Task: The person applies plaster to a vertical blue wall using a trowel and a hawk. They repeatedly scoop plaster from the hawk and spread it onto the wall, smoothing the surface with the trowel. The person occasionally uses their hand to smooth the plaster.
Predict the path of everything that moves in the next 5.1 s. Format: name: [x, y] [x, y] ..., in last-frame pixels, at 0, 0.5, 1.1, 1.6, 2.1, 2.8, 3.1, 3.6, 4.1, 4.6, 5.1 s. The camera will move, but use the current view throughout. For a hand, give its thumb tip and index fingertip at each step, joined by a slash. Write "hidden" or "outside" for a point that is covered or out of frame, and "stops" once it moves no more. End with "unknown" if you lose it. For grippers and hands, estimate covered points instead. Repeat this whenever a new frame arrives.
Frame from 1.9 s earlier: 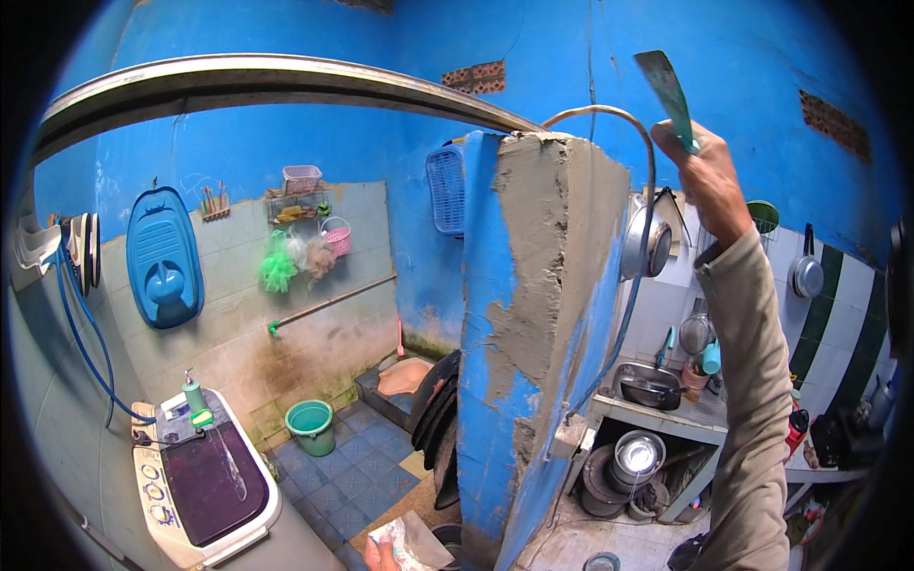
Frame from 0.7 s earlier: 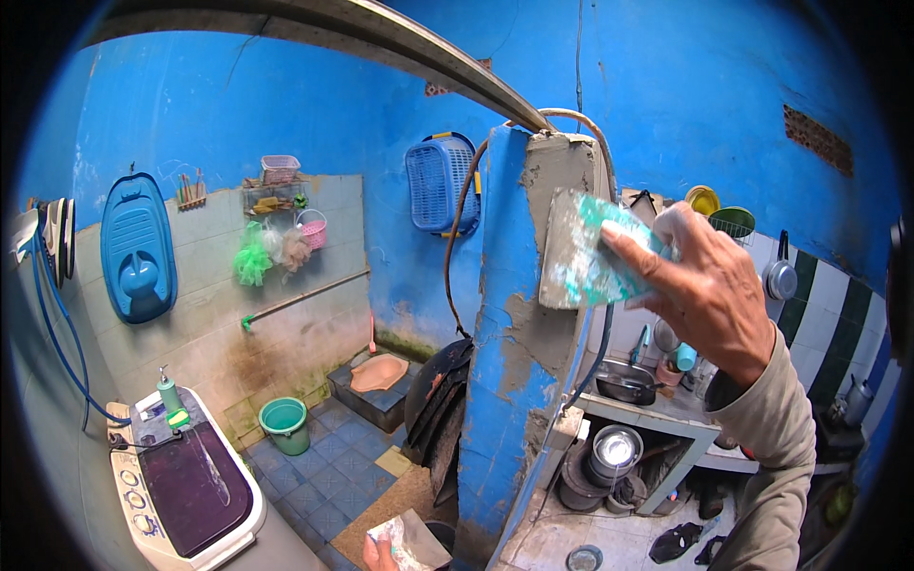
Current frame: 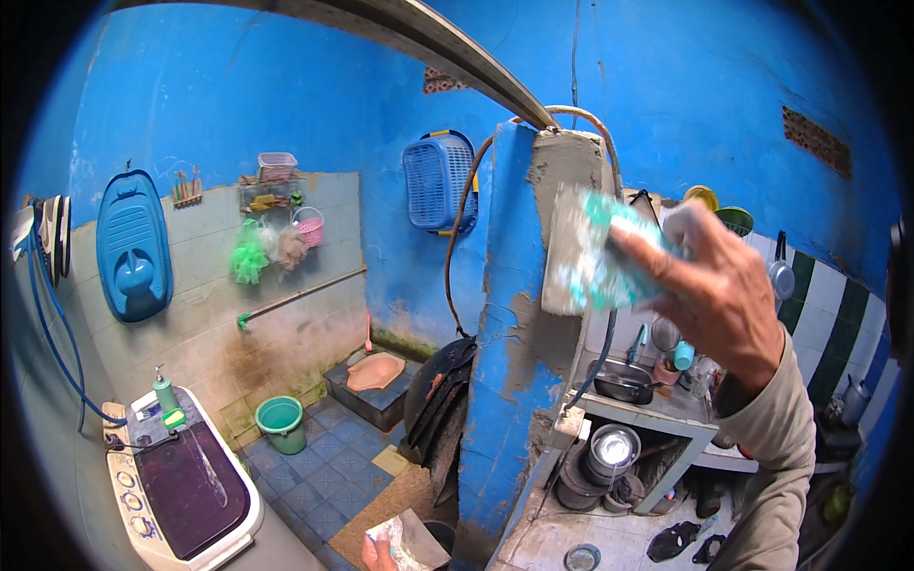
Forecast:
green putty knife trowel: [611, 251] [604, 255] [643, 193] [659, 151] [632, 212] [601, 227] [616, 257] [609, 208] [593, 316] [650, 273] [633, 270]
plaster-covered square hawk plate: [408, 542] [411, 543] [401, 543] [404, 542] [405, 552] [412, 561] [409, 562] [414, 558] [419, 557] [419, 556] [425, 550]
left hand: [380, 535]/[387, 530] [383, 534]/[390, 527] [373, 537]/[374, 528] [375, 538]/[377, 529] [377, 543]/[379, 534] [383, 554]/[385, 546] [381, 557]/[382, 548] [384, 551]/[387, 544] [390, 549]/[386, 537] [390, 547]/[393, 540] [400, 539]/[400, 526]
right hand: [641, 296]/[612, 227] [634, 298]/[601, 234] [659, 244]/[656, 179] [678, 214]/[674, 149] [649, 245]/[646, 206] [617, 268]/[617, 227] [632, 297]/[637, 248] [627, 264]/[632, 205] [608, 372]/[612, 312] [672, 308]/[666, 276] [678, 300]/[647, 272]

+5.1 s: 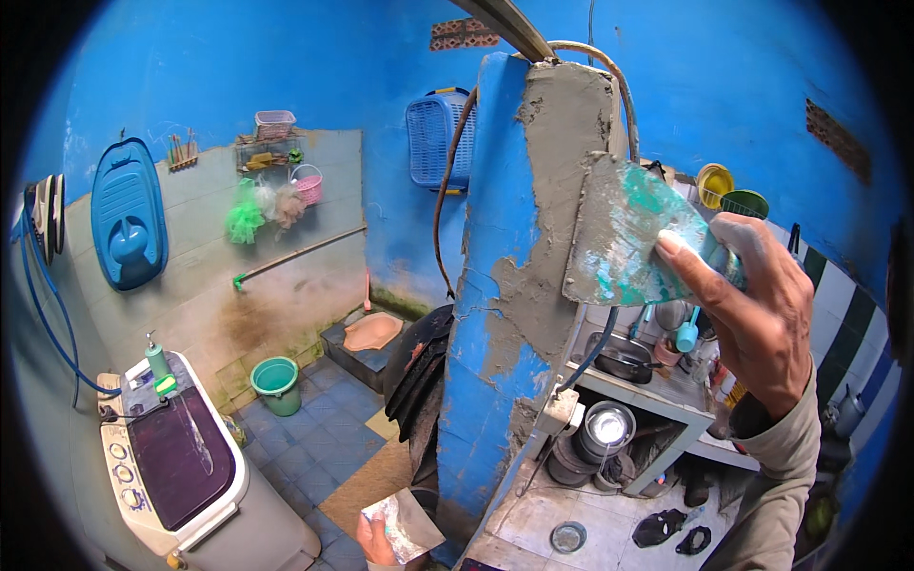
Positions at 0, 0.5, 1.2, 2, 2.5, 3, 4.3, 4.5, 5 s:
green putty knife trowel: [646, 240] [600, 359] [593, 284] [617, 254] [613, 329] [584, 301] [629, 206] [596, 309] [639, 163]
right hand: [696, 283]/[664, 243] [656, 375]/[616, 351] [654, 320]/[606, 284] [683, 289]/[627, 258] [670, 361]/[625, 334] [649, 343]/[591, 310] [684, 252]/[638, 211] [660, 340]/[609, 310] [696, 214]/[653, 165]

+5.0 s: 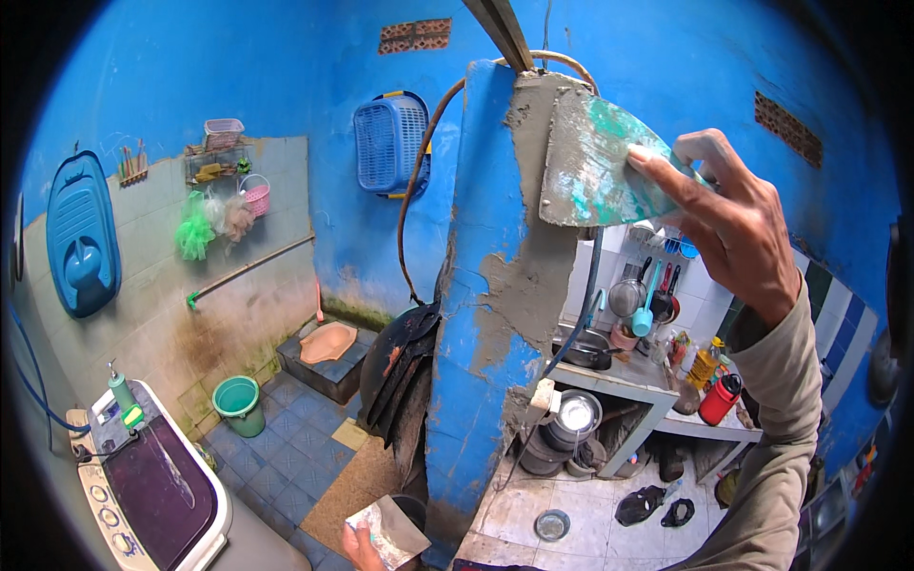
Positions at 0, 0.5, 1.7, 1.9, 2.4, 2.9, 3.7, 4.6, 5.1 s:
green putty knife trowel: [611, 166] [592, 249] [565, 284] [598, 201] [572, 292] [636, 289] [531, 399] [525, 357] [531, 341]
plaster-covered square hawk plate: [388, 532] [388, 534] [391, 535] [386, 536] [389, 536] [380, 536] [379, 540] [367, 546] [366, 543]
left hand: [359, 523]/[368, 515] [361, 524]/[366, 515] [362, 526]/[368, 516] [360, 527]/[365, 518] [363, 528]/[361, 511] [352, 525]/[353, 512] [349, 527]/[350, 514] [338, 529]/[341, 519] [338, 531]/[342, 521]
right hand: [660, 208]/[627, 168] [645, 272]/[608, 243] [622, 300]/[577, 278] [648, 228]/[617, 192] [620, 313]/[581, 288] [617, 351]/[637, 285] [514, 451]/[539, 401] [503, 421]/[541, 365] [512, 406]/[549, 344]

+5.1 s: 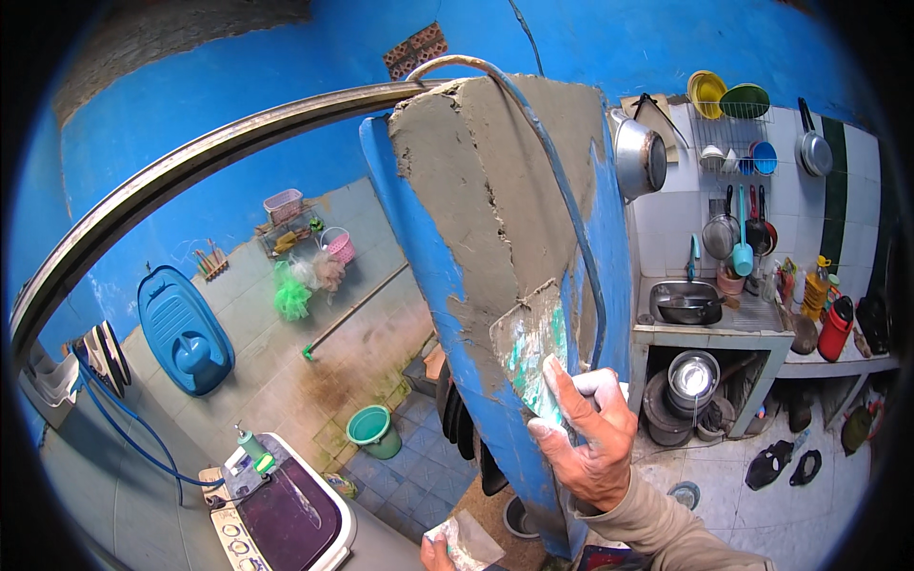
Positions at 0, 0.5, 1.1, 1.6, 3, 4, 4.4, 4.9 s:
green putty knife trowel: [537, 360] [532, 341] [530, 315] [528, 296] [520, 250] [579, 523] [545, 557] [595, 536]
plaster-covered square hawk plate: [466, 544] [465, 545] [465, 545] [466, 544] [471, 547] [491, 533] [494, 546] [498, 555]
left hand: [439, 534]/[446, 525] [438, 536]/[444, 526] [437, 536]/[446, 528] [440, 534]/[445, 526] [442, 539]/[448, 528] [459, 521]/[466, 504] [470, 535]/[479, 522] [470, 539]/[479, 527]
right hand: [530, 425]/[549, 363] [525, 413]/[547, 346] [525, 392]/[547, 322] [525, 375]/[546, 298] [517, 332]/[537, 246] [610, 540]/[587, 532] [574, 547]/[563, 562] [613, 557]/[598, 545]

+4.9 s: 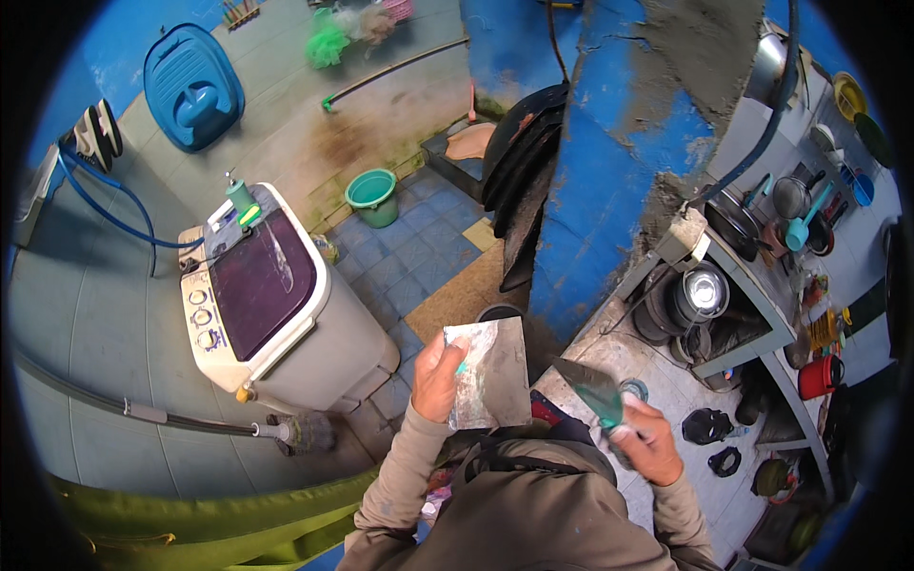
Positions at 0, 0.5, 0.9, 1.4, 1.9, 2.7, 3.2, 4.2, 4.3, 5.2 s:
green putty knife trowel: [600, 397] [626, 364] [760, 147] [739, 126] [770, 84] [754, 103] [740, 77] [706, 167] [727, 167] [804, 169]
plaster-covered square hawk plate: [487, 374] [472, 364] [475, 367] [471, 361] [473, 354] [472, 352] [464, 360] [464, 352] [464, 352] [482, 352]
left hand: [462, 341]/[476, 329] [445, 334]/[456, 318] [451, 340]/[461, 327] [445, 337]/[458, 326] [449, 332]/[460, 320] [448, 330]/[456, 319] [442, 331]/[450, 320] [442, 329]/[454, 319] [442, 328]/[454, 318] [465, 323]/[474, 315]
right hand: [609, 434]/[599, 409] [630, 416]/[636, 374] [766, 204]/[788, 159] [749, 185]/[762, 134] [776, 142]/[795, 84] [726, 202]/[768, 125] [705, 153]/[753, 81] [670, 247]/[719, 172] [698, 244]/[743, 169] [819, 199]/[788, 126]

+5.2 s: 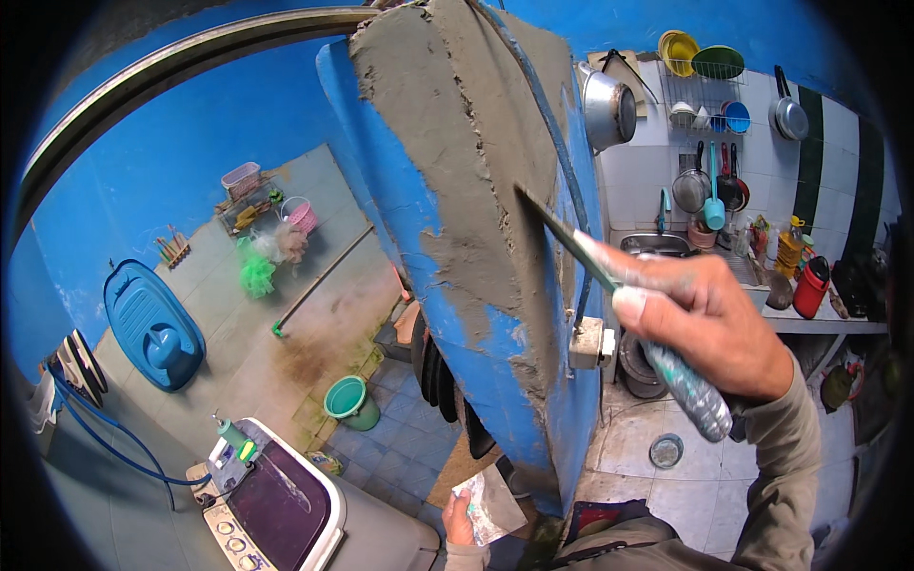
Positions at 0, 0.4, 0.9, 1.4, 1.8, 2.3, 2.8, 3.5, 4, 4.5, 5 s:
green putty knife trowel: [607, 283] [597, 304] [549, 306] [542, 345] [534, 288] [539, 270] [542, 280] [524, 474] [570, 462] [525, 501] [546, 482]
plaster-covered square hawk plate: [490, 505] [485, 508] [482, 510] [480, 514] [481, 513] [481, 513] [483, 512] [485, 518] [488, 504] [488, 523] [485, 531]
left hand: [464, 491]/[470, 481] [460, 495]/[465, 485] [455, 499]/[458, 487] [453, 503]/[456, 491] [456, 501]/[458, 487] [455, 502]/[457, 489] [455, 503]/[463, 490] [463, 496]/[469, 483] [455, 507]/[448, 486] [459, 512]/[462, 495] [452, 525]/[451, 508]
right hand: [622, 306]/[587, 246] [622, 377]/[606, 285] [557, 388]/[568, 307] [545, 414]/[553, 345] [533, 369]/[540, 287] [537, 353]/[548, 267] [545, 360]/[554, 277] [578, 488]/[543, 471] [599, 484]/[580, 464] [567, 505]/[535, 494] [573, 492]/[557, 501]

